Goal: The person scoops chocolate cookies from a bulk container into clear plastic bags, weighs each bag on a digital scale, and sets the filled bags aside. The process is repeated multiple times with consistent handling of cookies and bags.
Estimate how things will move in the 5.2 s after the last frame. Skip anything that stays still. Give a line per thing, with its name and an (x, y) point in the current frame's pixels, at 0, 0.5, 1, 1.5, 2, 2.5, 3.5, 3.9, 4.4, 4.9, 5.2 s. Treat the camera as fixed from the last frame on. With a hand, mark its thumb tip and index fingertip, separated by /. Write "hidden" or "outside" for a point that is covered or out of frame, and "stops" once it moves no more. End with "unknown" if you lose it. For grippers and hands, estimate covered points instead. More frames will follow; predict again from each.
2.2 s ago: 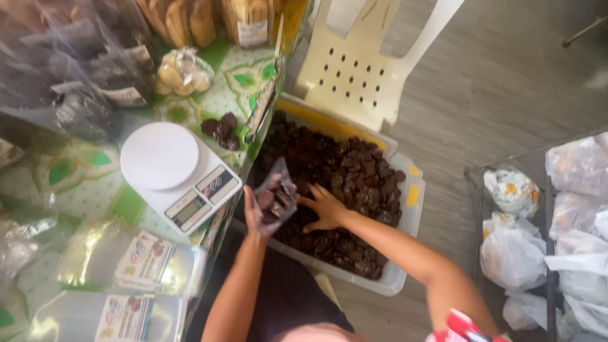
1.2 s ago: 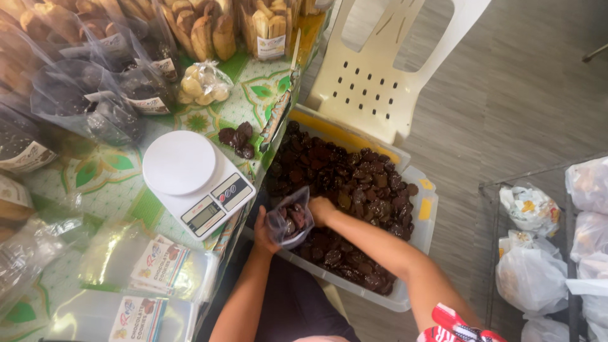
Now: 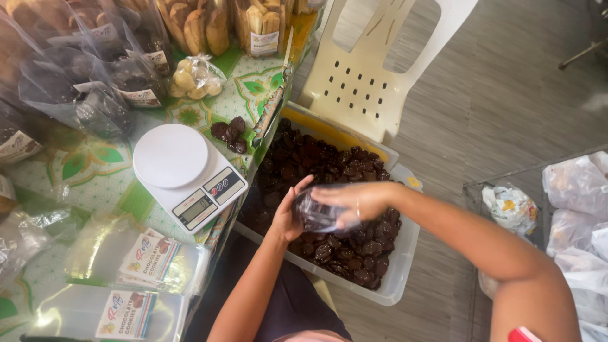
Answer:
clear plastic bag of chocolate cookies: (320, 210) (339, 238) (340, 241) (346, 241) (342, 239) (340, 237) (343, 244) (343, 247) (345, 253) (341, 251) (337, 248)
left hand: (287, 184)/(309, 175) (306, 209)/(331, 204) (304, 211)/(328, 208) (307, 215)/(327, 212) (305, 213)/(321, 212) (301, 208)/(328, 203) (304, 214)/(333, 211) (315, 220)/(332, 211) (332, 226)/(349, 232) (327, 218)/(352, 235) (312, 202)/(343, 216)
right hand: (340, 219)/(314, 188) (355, 239)/(342, 212) (355, 229)/(360, 225) (352, 233)/(355, 224) (355, 221)/(359, 214) (352, 236)/(350, 226) (357, 239)/(349, 228) (359, 247)/(337, 236) (355, 272)/(350, 250) (343, 250)/(353, 254) (342, 255)/(348, 251)

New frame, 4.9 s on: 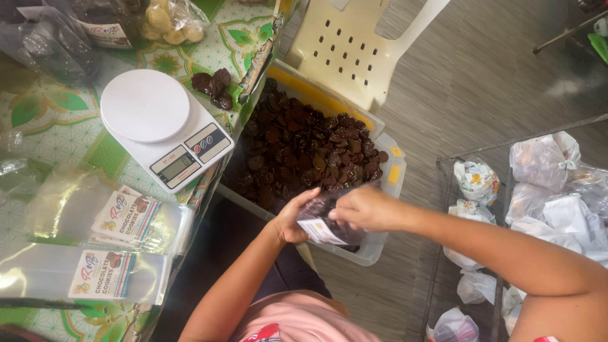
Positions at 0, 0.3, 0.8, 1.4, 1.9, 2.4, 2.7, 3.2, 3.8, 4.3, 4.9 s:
clear plastic bag of chocolate cookies: (330, 219) (326, 215) (328, 203) (336, 210) (335, 213) (334, 212) (336, 214) (333, 207) (337, 206) (339, 211) (333, 213)
left hand: (315, 187)/(340, 204) (300, 170)/(330, 185) (305, 199)/(320, 166) (300, 171)/(333, 183) (301, 170)/(334, 181) (300, 169)/(332, 181) (302, 171)/(333, 183) (295, 166)/(331, 177) (314, 187)/(330, 182) (303, 179)/(334, 183) (321, 191)/(334, 184)
right hand: (333, 217)/(342, 221) (332, 221)/(338, 217) (353, 187)/(340, 183) (347, 217)/(348, 211) (346, 211)/(333, 198) (349, 222)/(327, 208) (357, 221)/(331, 219) (354, 219)/(331, 205) (355, 206)/(338, 189) (359, 198)/(364, 195) (333, 226)/(338, 215)

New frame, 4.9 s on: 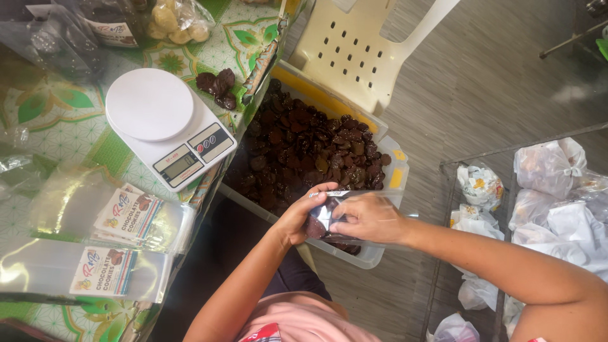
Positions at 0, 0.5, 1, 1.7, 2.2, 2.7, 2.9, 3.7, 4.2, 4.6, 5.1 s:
clear plastic bag of chocolate cookies: (334, 217) (338, 219) (331, 216) (340, 225) (331, 216) (330, 219) (330, 218) (328, 216) (294, 211) (186, 134) (128, 85)
left hand: (322, 193)/(336, 187) (322, 200)/(332, 184) (321, 202)/(333, 198) (313, 186)/(336, 197) (317, 188)/(336, 201) (318, 183)/(345, 205) (313, 183)/(343, 205) (302, 180)/(332, 198) (250, 178)/(305, 180) (247, 188)/(265, 184) (253, 188)/(267, 180)
right hand: (334, 229)/(339, 219) (334, 212)/(338, 223) (344, 230)/(342, 225) (338, 230)/(334, 227) (342, 241)/(349, 233) (337, 231)/(339, 231) (339, 219)/(347, 219) (340, 222)/(333, 213) (324, 235)/(332, 226) (196, 136)/(215, 123) (169, 95)/(168, 53)

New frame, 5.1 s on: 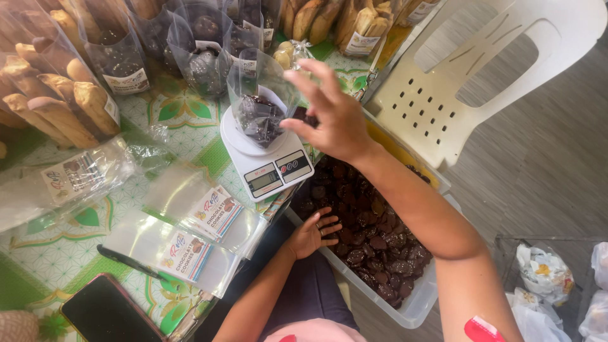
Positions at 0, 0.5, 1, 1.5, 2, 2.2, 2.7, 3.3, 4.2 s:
few chocolate cookies: hidden hidden (359, 189) (323, 88) (272, 40) (312, 43) (387, 134) hidden hidden
left hand: (317, 213)/(329, 209) (316, 214)/(331, 213) (315, 215)/(330, 213) (316, 214)/(329, 213) (314, 214)/(328, 212) (315, 214)/(328, 212) (315, 214)/(329, 212) (313, 215)/(327, 213) (311, 211)/(324, 228)
right hand: (293, 125)/(303, 94) (330, 213)/(329, 194) (352, 197)/(352, 181) (313, 111)/(309, 83) (257, 45)/(245, 21) (299, 43)/(294, 36) (380, 138)/(367, 133) (287, 91)/(273, 76) (266, 77)/(257, 71)

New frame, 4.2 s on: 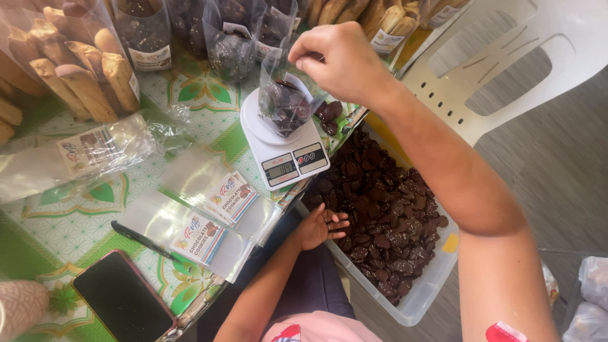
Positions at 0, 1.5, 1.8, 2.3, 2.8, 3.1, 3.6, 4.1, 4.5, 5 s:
clear plastic bag of chocolate cookies: (285, 100) (285, 100) (285, 100) (280, 104) (376, 219) (379, 233) (377, 235) (369, 248) (352, 230) (204, 96)
single chocolate cookie: (312, 58) (389, 154) hidden hidden hidden hidden hidden hidden hidden hidden
left hand: (322, 204)/(334, 220) (324, 205)/(335, 218) (323, 205)/(336, 218) (318, 204)/(341, 207) (337, 197)/(359, 188) (345, 216)/(362, 203) (350, 215)/(364, 204) (345, 209)/(369, 220) (310, 205)/(357, 216) (353, 260)/(365, 252)
right hand: (300, 61)/(291, 55) (421, 111)/(429, 112) (391, 121)/(389, 115) (280, 100)/(295, 91) (404, 206)/(387, 200) (380, 223)/(380, 219) (393, 227)/(394, 224) (392, 248)/(389, 245) (381, 266)/(392, 257) (192, 75)/(207, 68)

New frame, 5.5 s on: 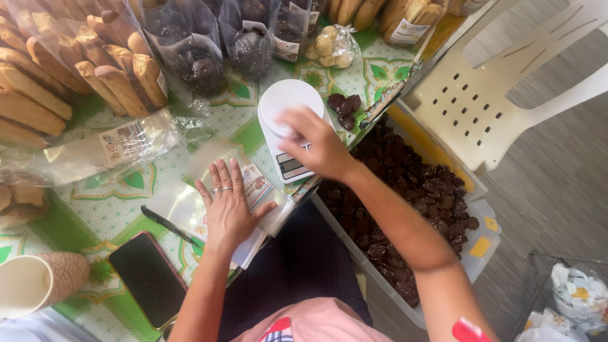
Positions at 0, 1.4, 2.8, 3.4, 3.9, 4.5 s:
empty clear labeled plastic bag: (211, 221) hidden (431, 256) (424, 252) (443, 195) (409, 216)
left hand: (275, 203)/(234, 160) (375, 219)/(370, 244) (432, 251)/(430, 242) (416, 247)/(415, 231) (411, 196)/(419, 188) (400, 245)/(424, 224)
right hand: (284, 146)/(282, 122) (391, 243)/(388, 257) (429, 255)/(434, 236) (417, 248)/(428, 235) (442, 216)/(447, 201) (378, 209)/(380, 189)

